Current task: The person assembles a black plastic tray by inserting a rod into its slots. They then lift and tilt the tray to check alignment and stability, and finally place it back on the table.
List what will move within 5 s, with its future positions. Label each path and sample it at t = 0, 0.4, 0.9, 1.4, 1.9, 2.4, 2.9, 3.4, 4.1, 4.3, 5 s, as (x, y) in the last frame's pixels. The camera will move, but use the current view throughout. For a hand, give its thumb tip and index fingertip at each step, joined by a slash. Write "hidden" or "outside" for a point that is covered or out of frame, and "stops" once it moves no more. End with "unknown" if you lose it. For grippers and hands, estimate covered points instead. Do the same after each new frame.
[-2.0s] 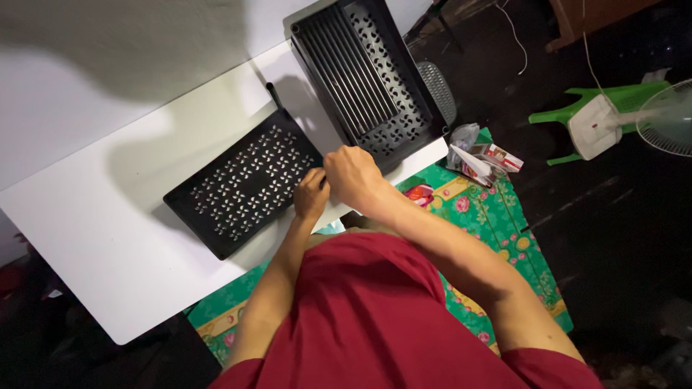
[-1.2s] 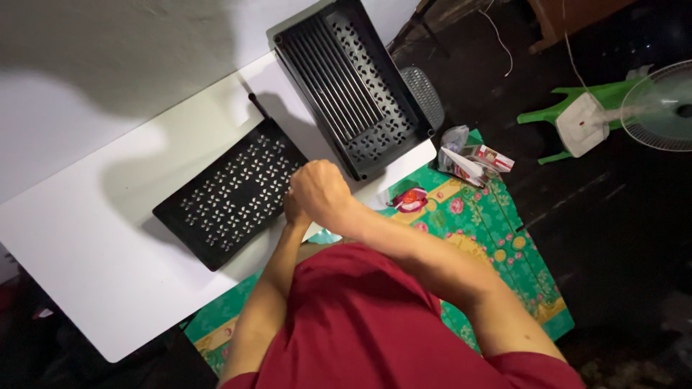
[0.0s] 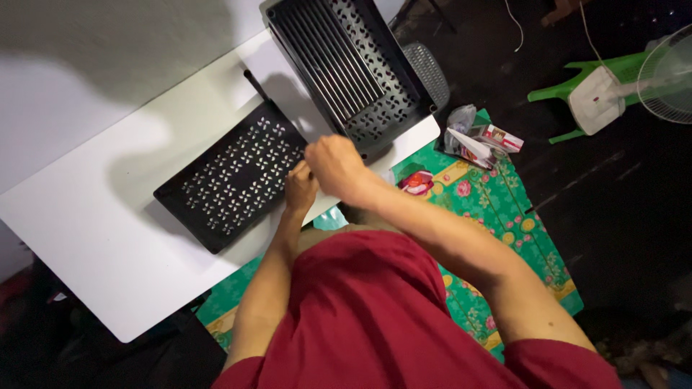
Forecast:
black perforated plastic tray: (235, 176) (234, 182) (236, 179) (233, 172) (237, 166) stops
black rod: (311, 174) hidden hidden hidden hidden (336, 152) (332, 158) (319, 150) (324, 154) (321, 152) (325, 159)
left hand: (316, 171)/(316, 166) (316, 170)/(315, 170) (320, 175)/(317, 174) (322, 166)/(318, 167) (326, 163)/(319, 167) (324, 162)/(322, 162) (325, 158)/(322, 156) (325, 165)/(321, 157) stops
right hand: (326, 176)/(323, 173) (321, 170)/(321, 172) (324, 160)/(320, 156) (325, 162)/(324, 161) (321, 159)/(322, 159) (325, 151)/(332, 146) (326, 143)/(328, 162) (324, 154)/(336, 173) (328, 149)/(328, 171) (329, 153)/(332, 174) (328, 161)/(333, 176)

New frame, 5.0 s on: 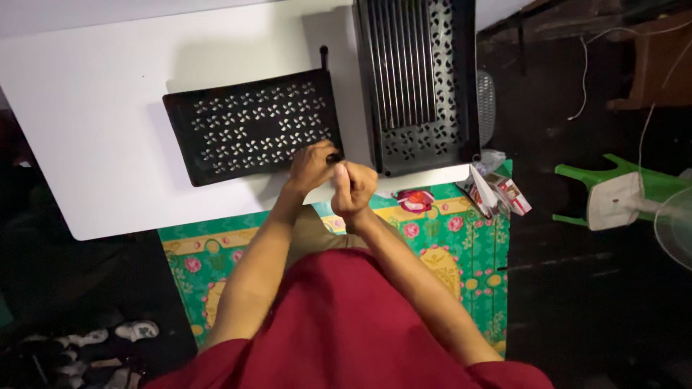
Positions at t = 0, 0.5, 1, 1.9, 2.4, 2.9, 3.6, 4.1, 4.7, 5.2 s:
black rod: (338, 162) (340, 175) (340, 177) (339, 167) (339, 172) (340, 166) (343, 169) (341, 184) (336, 167) hidden
right hand: (341, 166)/(340, 181) (331, 169)/(338, 183) (328, 173)/(347, 186) (326, 165)/(334, 174) (326, 172)/(345, 184) (329, 156)/(335, 172) (330, 179)/(339, 167) (336, 169)/(335, 174) (328, 164)/(330, 154) (333, 155)/(335, 174)

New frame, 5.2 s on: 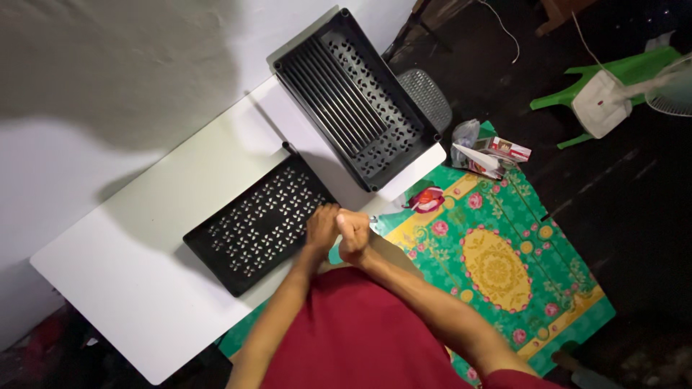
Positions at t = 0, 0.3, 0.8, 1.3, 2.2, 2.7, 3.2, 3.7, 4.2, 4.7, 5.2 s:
black perforated plastic tray: (262, 223) (264, 223) (269, 224) (266, 222) (259, 222) (257, 226) (261, 207) (245, 219) (236, 223) (229, 217) (230, 221)
black rod: hidden hidden hidden (348, 214) (320, 171) (267, 141) (175, 142) (174, 154) (173, 148) (164, 142) (159, 147)
black rod: hidden hidden hidden hidden (368, 89) (374, 102) (404, 171) (363, 232) (334, 252) (318, 247) (310, 253)
left hand: (339, 219)/(337, 213) (338, 220)/(337, 213) (342, 220)/(341, 207) (322, 231)/(318, 211) (294, 260)/(289, 256) (306, 244)/(301, 249) (334, 234)/(330, 214) (321, 269)/(304, 245) (326, 243)/(323, 226) (318, 232)/(317, 220) (317, 229)/(318, 219)
right hand: (340, 218)/(349, 232) (336, 226)/(350, 232) (334, 234)/(354, 242) (375, 165)/(373, 177) (388, 127)/(393, 125) (398, 139)/(399, 135) (417, 192)/(416, 179) (377, 232)/(378, 227) (338, 252)/(342, 247) (320, 248)/(325, 244) (310, 256)/(306, 255)

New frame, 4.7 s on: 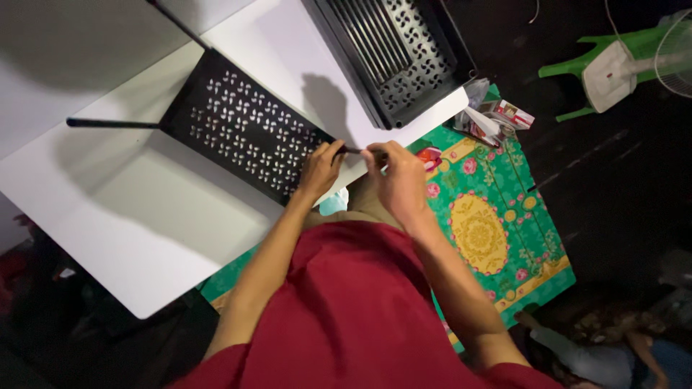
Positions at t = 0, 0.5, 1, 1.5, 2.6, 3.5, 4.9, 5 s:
black rod: (178, 24) (171, 29) (173, 39) (171, 28) (163, 44) (182, 55) (205, 39) (204, 31)
black rod: (362, 152) (355, 156) (362, 155) (368, 154) (345, 137) (342, 149) (337, 171) (334, 160)
right hand: (365, 153)/(370, 149) (356, 158)/(349, 159) (354, 139)/(357, 161) (355, 153)/(345, 165) (356, 129)/(341, 131) (360, 142)/(346, 139) (355, 167)/(346, 175) (348, 164)/(345, 172)

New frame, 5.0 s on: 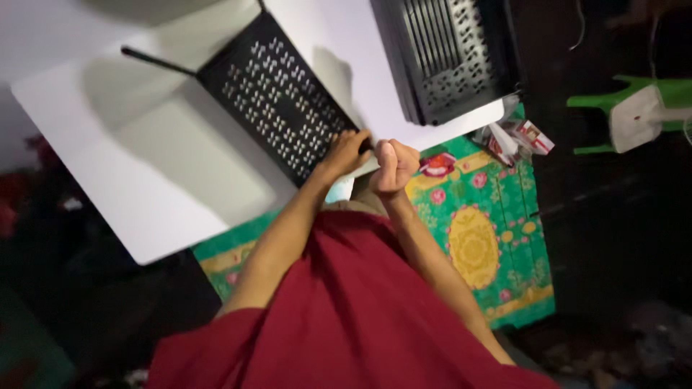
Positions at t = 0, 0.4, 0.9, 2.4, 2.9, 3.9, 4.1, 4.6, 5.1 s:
black perforated plastic tray: (280, 102) (277, 110) (261, 109) (271, 112) (275, 106) (276, 112) (272, 109) (275, 107) (274, 118)
black rod: (262, 4) (318, 2) (320, 19) outside outside (260, 0) outside (265, 7) (252, 7)
black rod: (375, 150) (327, 201) (276, 220) (276, 224) (362, 177) (371, 169) (368, 167) (366, 167) (362, 171)
left hand: (370, 160)/(370, 145) (325, 193)/(330, 184) (316, 144)/(301, 115) (314, 131)/(304, 106) (331, 137)/(332, 112) (354, 167)/(358, 165) (352, 169)/(356, 165) stops
right hand: (390, 156)/(383, 165) (339, 210)/(331, 197) (331, 182)/(332, 181) (325, 166)/(326, 157) (352, 180)/(356, 170) (380, 167)/(380, 190) (373, 168)/(373, 189) (376, 168)/(369, 190) (364, 170)/(362, 189)

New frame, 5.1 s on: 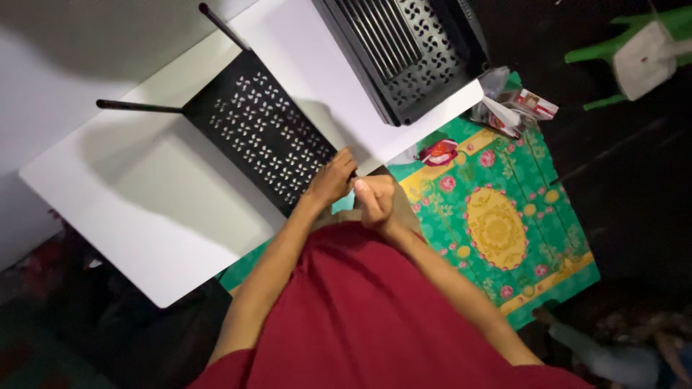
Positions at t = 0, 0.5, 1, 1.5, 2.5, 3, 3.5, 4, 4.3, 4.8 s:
black perforated plastic tray: (266, 134) (265, 131) (270, 126) (271, 124) (280, 129) (283, 134) (281, 133) (270, 142) (273, 142) (277, 150)
black rod: (224, 28) (235, 22) (255, 17) (256, 11) (252, 16) (253, 23) (245, 29) (133, 106) (131, 122) (140, 133)
black rod: (358, 179) (358, 185) (363, 183) (363, 189) (383, 185) (394, 191) (395, 186) (346, 92) (339, 75) (344, 79)
black rod: hidden hidden hidden hidden hidden hidden hidden outside outside (451, 40)
left hand: (353, 176)/(355, 166) (354, 172)/(353, 170) (358, 173)/(354, 172) (359, 170)/(357, 170) (364, 187)/(351, 160) (361, 186)/(351, 160) (363, 176)/(348, 157) (353, 139)/(339, 130) (348, 166)/(340, 155) (348, 181)/(341, 169)
right hand: (360, 178)/(362, 197) (354, 188)/(362, 204) (356, 199)/(369, 210) (352, 220)/(374, 218) (366, 195)/(378, 196) (375, 202)/(394, 200) (393, 203)/(392, 188) (443, 58)/(450, 40) (441, 56)/(447, 46) (479, 67)/(476, 60)

